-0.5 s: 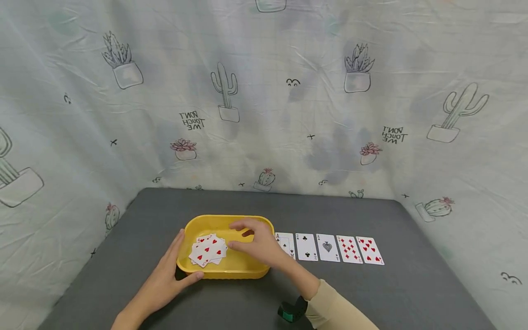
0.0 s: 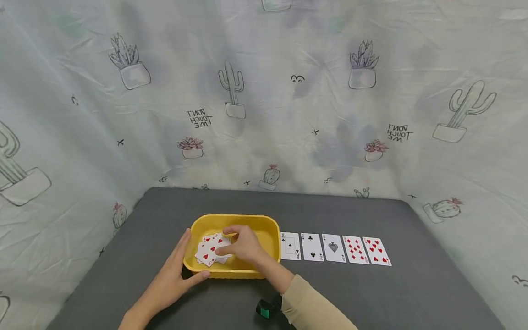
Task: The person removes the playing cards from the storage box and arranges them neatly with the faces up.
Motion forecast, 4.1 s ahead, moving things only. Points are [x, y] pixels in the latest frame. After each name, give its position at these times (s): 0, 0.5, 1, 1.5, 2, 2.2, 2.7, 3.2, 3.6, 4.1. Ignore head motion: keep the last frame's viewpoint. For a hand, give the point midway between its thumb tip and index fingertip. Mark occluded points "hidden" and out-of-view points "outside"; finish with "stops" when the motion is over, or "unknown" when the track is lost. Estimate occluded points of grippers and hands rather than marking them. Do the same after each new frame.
three of hearts playing card: [213, 250] [213, 248] [212, 248] [210, 246] [205, 246] [203, 247] [203, 246] [203, 245] [206, 240] [245, 223]
right hand: [214, 245] [211, 249] [211, 250] [209, 248] [207, 246] [205, 247] [204, 245] [205, 243] [207, 240] [249, 224]

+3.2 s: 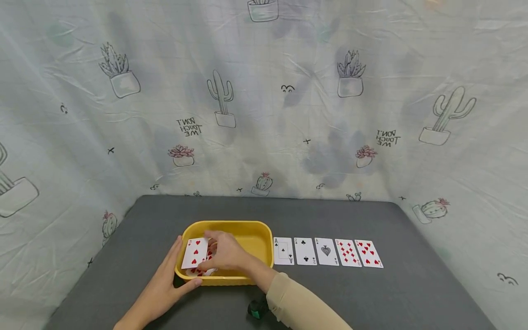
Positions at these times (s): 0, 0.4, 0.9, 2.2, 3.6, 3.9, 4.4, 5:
three of hearts playing card: [195, 253] [197, 248] [236, 230] [394, 254] stops
right hand: [195, 252] [197, 248] [239, 231] [401, 254] [398, 244] [383, 242] [348, 238] [251, 248]

